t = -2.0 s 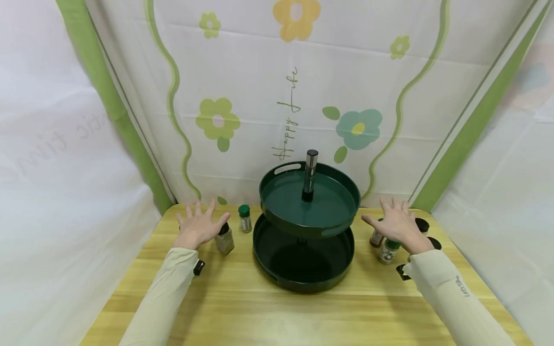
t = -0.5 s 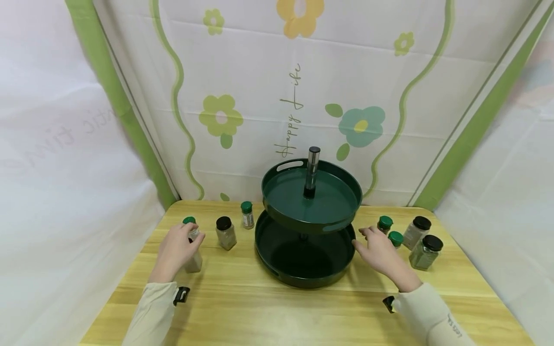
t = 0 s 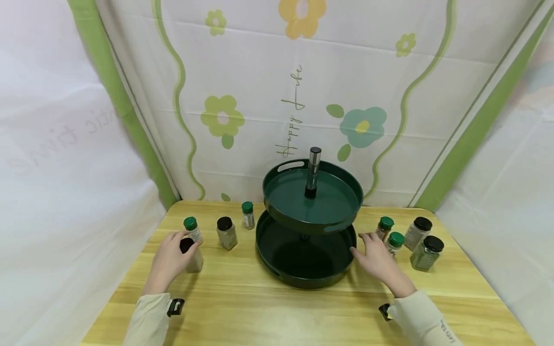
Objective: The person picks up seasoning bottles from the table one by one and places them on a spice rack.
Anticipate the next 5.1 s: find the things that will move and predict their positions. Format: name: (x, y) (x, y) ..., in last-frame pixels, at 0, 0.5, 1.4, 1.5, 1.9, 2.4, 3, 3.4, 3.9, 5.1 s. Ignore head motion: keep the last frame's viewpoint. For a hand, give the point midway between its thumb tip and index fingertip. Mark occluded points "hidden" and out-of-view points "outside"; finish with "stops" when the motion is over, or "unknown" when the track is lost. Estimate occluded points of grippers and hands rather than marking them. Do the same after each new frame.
black-lidded jar of pale seasoning: (191, 256) (189, 254) (189, 255) (189, 255) (190, 254) (193, 256) (208, 251) (222, 246) (241, 235) (260, 231)
left hand: (191, 239) (188, 245) (190, 256) (190, 256) (191, 255) (195, 257) (211, 251) (226, 245) (243, 234) (265, 232)

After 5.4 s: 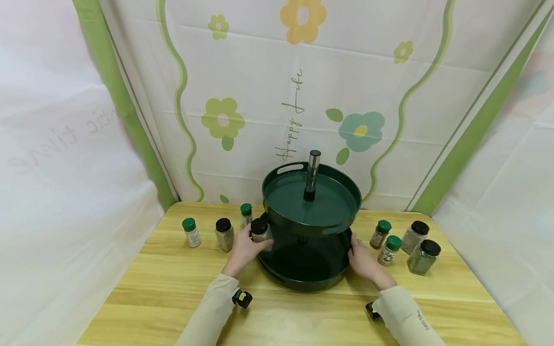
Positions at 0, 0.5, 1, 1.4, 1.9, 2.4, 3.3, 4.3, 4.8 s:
black-lidded jar of pale seasoning: (261, 235) (267, 237) (269, 238) (269, 238) (269, 237) (266, 240) (266, 250) stops
left hand: (267, 235) (271, 239) (271, 240) (272, 240) (270, 240) (262, 237) (224, 241) (188, 239) (186, 230)

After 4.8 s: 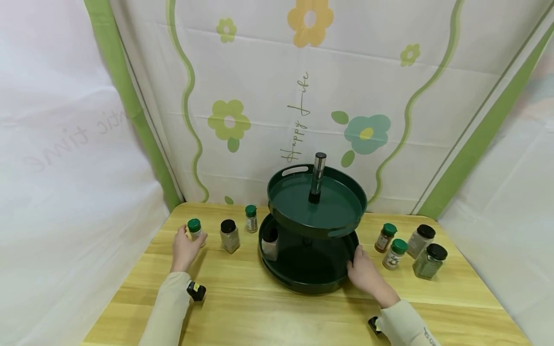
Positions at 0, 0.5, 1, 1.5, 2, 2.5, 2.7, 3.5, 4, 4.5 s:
green-capped bottle of white seasoning: (196, 232) (196, 231) (195, 231) (195, 232) (196, 236) (207, 236) (215, 234) (246, 230) (258, 230) (264, 235)
left hand: (191, 230) (192, 230) (193, 228) (194, 231) (196, 234) (209, 235) (217, 234) (249, 230) (262, 229) (268, 233)
right hand: (357, 255) (358, 252) (358, 249) (358, 246) (357, 245) stops

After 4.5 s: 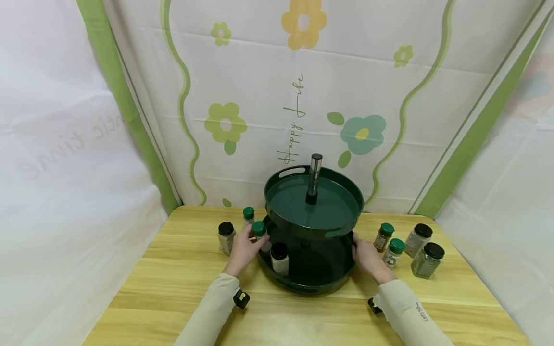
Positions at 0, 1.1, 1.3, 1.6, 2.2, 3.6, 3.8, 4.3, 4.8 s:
green-capped bottle of white seasoning: (261, 236) (266, 238) (264, 239) (264, 241) (265, 240) (265, 249) stops
left hand: (265, 235) (267, 243) (267, 243) (267, 243) (266, 241) (216, 240) (218, 238) (225, 235) (227, 236)
right hand: (354, 242) (353, 242) (353, 242) (354, 243) (354, 242) (355, 246) (355, 250) (353, 259) (354, 258)

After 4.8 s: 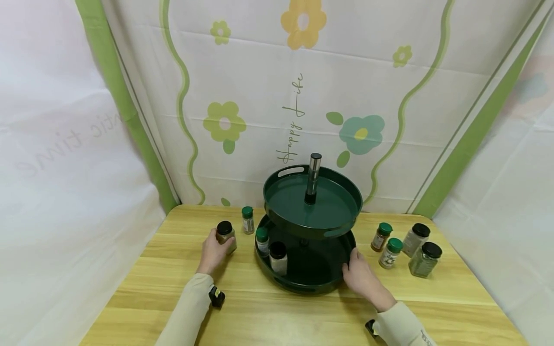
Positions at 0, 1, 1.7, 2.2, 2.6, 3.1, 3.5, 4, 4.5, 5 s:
black-lidded jar of brown seasoning: (226, 236) (227, 237) (231, 237) (235, 237) (238, 235) (243, 230) (249, 228) (255, 228) (261, 228) (264, 232)
left hand: (226, 235) (226, 236) (232, 236) (236, 237) (240, 235) (246, 229) (251, 228) (257, 225) (264, 228) (267, 236)
right hand: (352, 257) (354, 253) (354, 250) (354, 249) (354, 248) (354, 245) (353, 243) stops

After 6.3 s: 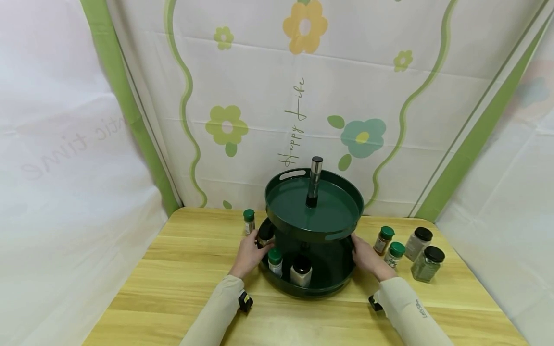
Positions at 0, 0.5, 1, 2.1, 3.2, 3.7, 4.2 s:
left hand: (270, 242) (269, 240) (269, 239) (239, 235) (243, 225) (248, 220) (251, 220)
right hand: (352, 241) (352, 240) (354, 240) (355, 257) (355, 259) (356, 255) (356, 253)

